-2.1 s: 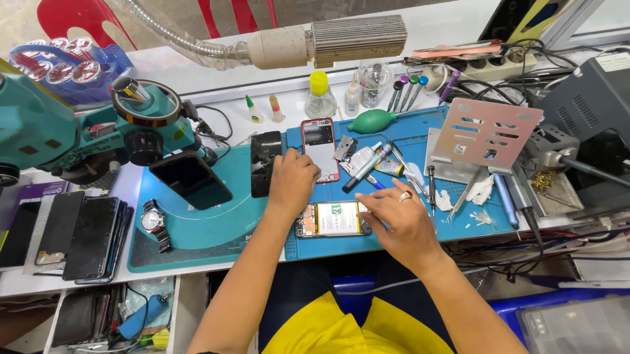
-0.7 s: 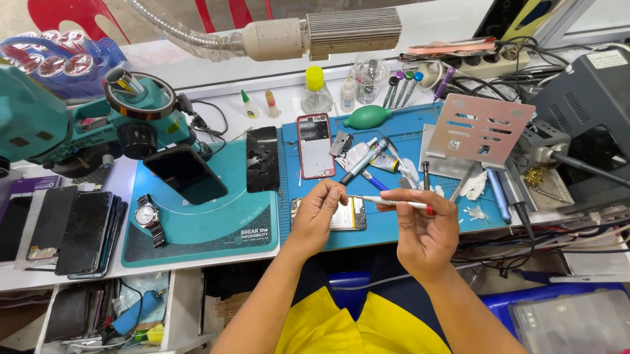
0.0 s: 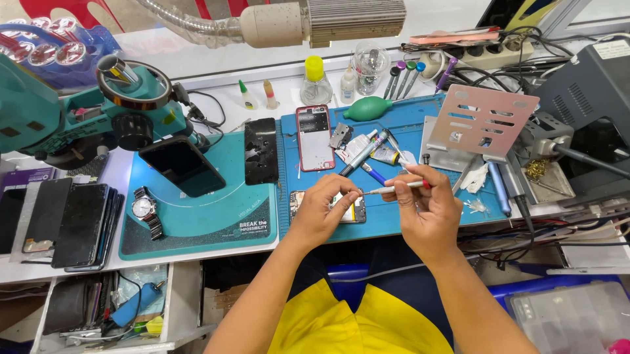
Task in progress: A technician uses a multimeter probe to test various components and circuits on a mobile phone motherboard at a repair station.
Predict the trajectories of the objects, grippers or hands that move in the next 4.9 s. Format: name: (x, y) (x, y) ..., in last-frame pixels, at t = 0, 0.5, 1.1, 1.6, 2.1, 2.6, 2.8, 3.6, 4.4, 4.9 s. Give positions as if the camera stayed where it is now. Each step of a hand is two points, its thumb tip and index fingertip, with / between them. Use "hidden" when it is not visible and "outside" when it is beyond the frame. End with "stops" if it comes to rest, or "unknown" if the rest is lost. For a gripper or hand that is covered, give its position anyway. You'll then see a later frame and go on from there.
silver precision screwdriver with red cap: (399, 188) (385, 202) hidden hidden hidden hidden hidden (372, 187) (385, 186) (386, 186)
left hand: (358, 192)/(359, 197) (358, 222)/(355, 191) (357, 223)/(354, 196) (309, 158)/(309, 155) (317, 151)/(314, 152) (297, 149)/(308, 161) (307, 159)/(315, 165) (327, 165)/(341, 165) stops
right hand: (401, 184)/(408, 170) (380, 201)/(377, 185) (372, 209)/(354, 190) (369, 205)/(356, 183) (370, 203)/(357, 187) (363, 211)/(356, 184) (374, 199)/(370, 174) (374, 194)/(386, 197) (384, 188)/(397, 190) (384, 189)/(398, 187)

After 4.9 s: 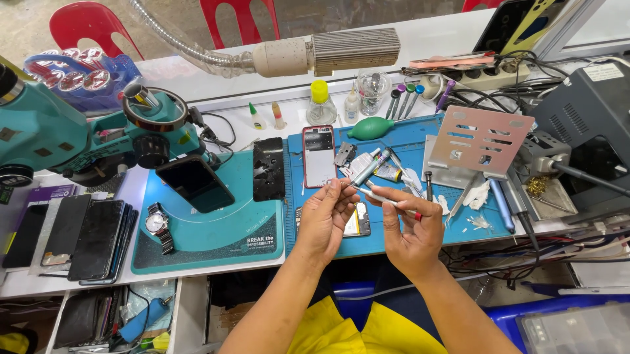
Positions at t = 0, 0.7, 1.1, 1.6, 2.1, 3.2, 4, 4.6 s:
silver precision screwdriver with red cap: (388, 202) (391, 224) (387, 225) (386, 226) hidden hidden hidden (400, 212)
left hand: (334, 181)/(348, 182) (359, 231)/(354, 233) (359, 231)/(354, 234) (360, 231)/(355, 234) (361, 231)/(356, 234) (360, 235)/(358, 235) (358, 236)/(357, 236) (346, 215)/(352, 220)
right hand: (386, 205)/(399, 202) (387, 223)/(388, 206) (383, 226)/(381, 208) (382, 228)/(379, 209) (370, 232)/(359, 217) (366, 222)/(351, 203) (365, 221)/(358, 203) (397, 217)/(413, 186)

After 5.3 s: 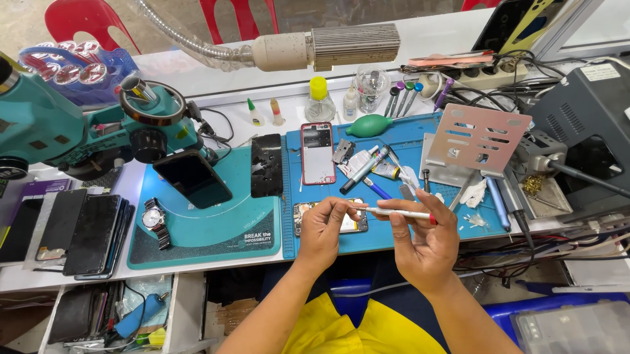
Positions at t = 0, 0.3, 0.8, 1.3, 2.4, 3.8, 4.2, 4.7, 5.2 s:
silver precision screwdriver with red cap: (400, 212) (400, 209) (393, 197) (386, 193) hidden hidden (365, 182) (381, 182) (381, 181)
left hand: (343, 202)/(358, 212) (351, 202)/(359, 215) (349, 199)/(353, 182) (367, 223)/(353, 204) (361, 218)/(351, 207) (321, 159)/(321, 170) (326, 168)/(334, 177) (337, 176)/(347, 189) (341, 178)/(348, 189)
right hand: (395, 219)/(415, 192) (397, 212)/(421, 185) (389, 197)/(409, 173) (379, 194)/(384, 171) (361, 185)/(360, 159) (362, 180)/(356, 159) (370, 185)/(370, 154) (375, 184)/(397, 163) (376, 181)/(398, 160)

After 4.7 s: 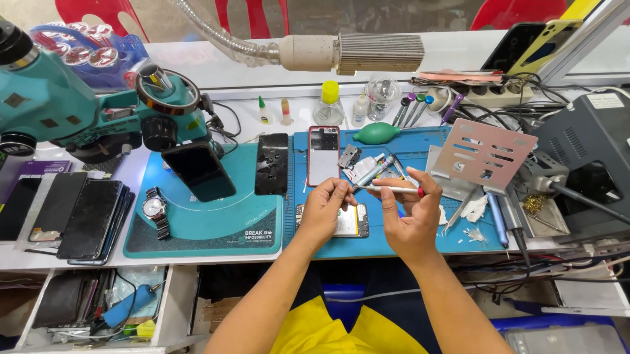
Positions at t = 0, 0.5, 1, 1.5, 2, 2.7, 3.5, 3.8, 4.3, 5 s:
silver precision screwdriver with red cap: (392, 189) (392, 188) (384, 194) (382, 194) hidden hidden hidden hidden (372, 190) (392, 190)
left hand: (345, 180)/(354, 193) (350, 182)/(355, 193) (346, 199)/(349, 190) (348, 209)/(348, 199) (342, 202)/(345, 196) (324, 179)/(322, 179) (330, 188)/(341, 201) (327, 189)/(336, 195) (331, 189)/(340, 197) (329, 176)/(330, 184)
right hand: (385, 191)/(410, 171) (386, 188)/(410, 168) (375, 195)/(387, 172) (372, 195)/(379, 171) (356, 189)/(353, 169) (365, 186)/(357, 162) (358, 188)/(351, 168) (368, 189)/(368, 162) (368, 191)/(380, 173) (391, 191)/(418, 164)

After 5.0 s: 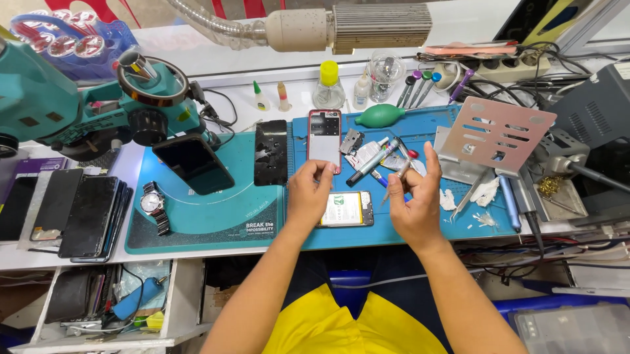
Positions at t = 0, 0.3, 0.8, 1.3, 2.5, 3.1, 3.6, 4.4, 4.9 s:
opened smartphone with exposed battery: (337, 209) (337, 209) (338, 210) (334, 216) (316, 187) (304, 195) (302, 195) (334, 179) (339, 181)
silver precision screwdriver with red cap: (399, 176) (397, 195) (397, 198) (398, 201) (398, 201) (397, 167) (364, 157) (386, 176) (385, 174)
left hand: (332, 163)/(333, 171) (329, 158)/(330, 152) (315, 218)/(303, 227) (334, 235)/(333, 212) (318, 192)/(317, 178) (309, 203)/(290, 189) (308, 202)/(259, 188) (345, 184)/(350, 179) (349, 187)/(350, 187)
right hand: (398, 178)/(426, 149) (393, 202)/(393, 177) (354, 230)/(351, 191) (348, 237)/(370, 203) (409, 193)/(411, 186) (395, 173)/(435, 134) (364, 158)/(370, 151) (389, 174)/(400, 167) (388, 173)/(400, 154)

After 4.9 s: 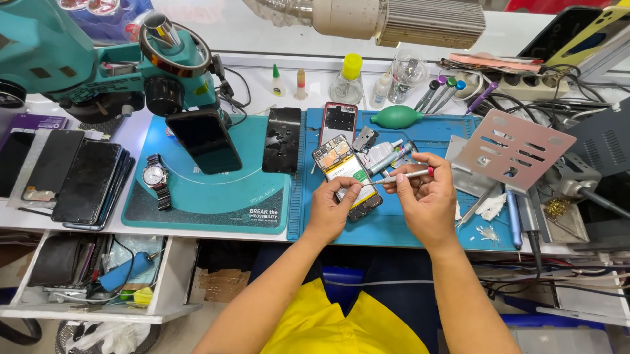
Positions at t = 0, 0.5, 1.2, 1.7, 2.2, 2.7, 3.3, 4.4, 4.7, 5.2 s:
opened smartphone with exposed battery: (346, 178) (337, 174) (334, 170) (328, 169) (325, 168) (337, 169) (309, 173) (299, 182) (294, 179) (295, 176)
silver precision screwdriver with red cap: (402, 177) (390, 194) (376, 197) (377, 190) (376, 186) (372, 190) (336, 196) (398, 155) (371, 154) (349, 162)
left hand: (356, 186)/(357, 186) (345, 180)/(350, 168) (342, 179)/(347, 164) (343, 186)/(346, 162) (341, 186)/(343, 161) (337, 187)/(335, 157) outside/(558, 325) (306, 183)/(292, 171) (301, 180)/(286, 168) (301, 184)/(284, 165)
right hand: (400, 176)/(415, 159) (388, 192)/(403, 170) (372, 196)/(372, 168) (371, 186)/(377, 170) (372, 185)/(374, 168) (347, 202)/(367, 142) (323, 197)/(326, 146) (406, 147)/(398, 139) (382, 144)/(383, 143) (360, 152)/(360, 150)

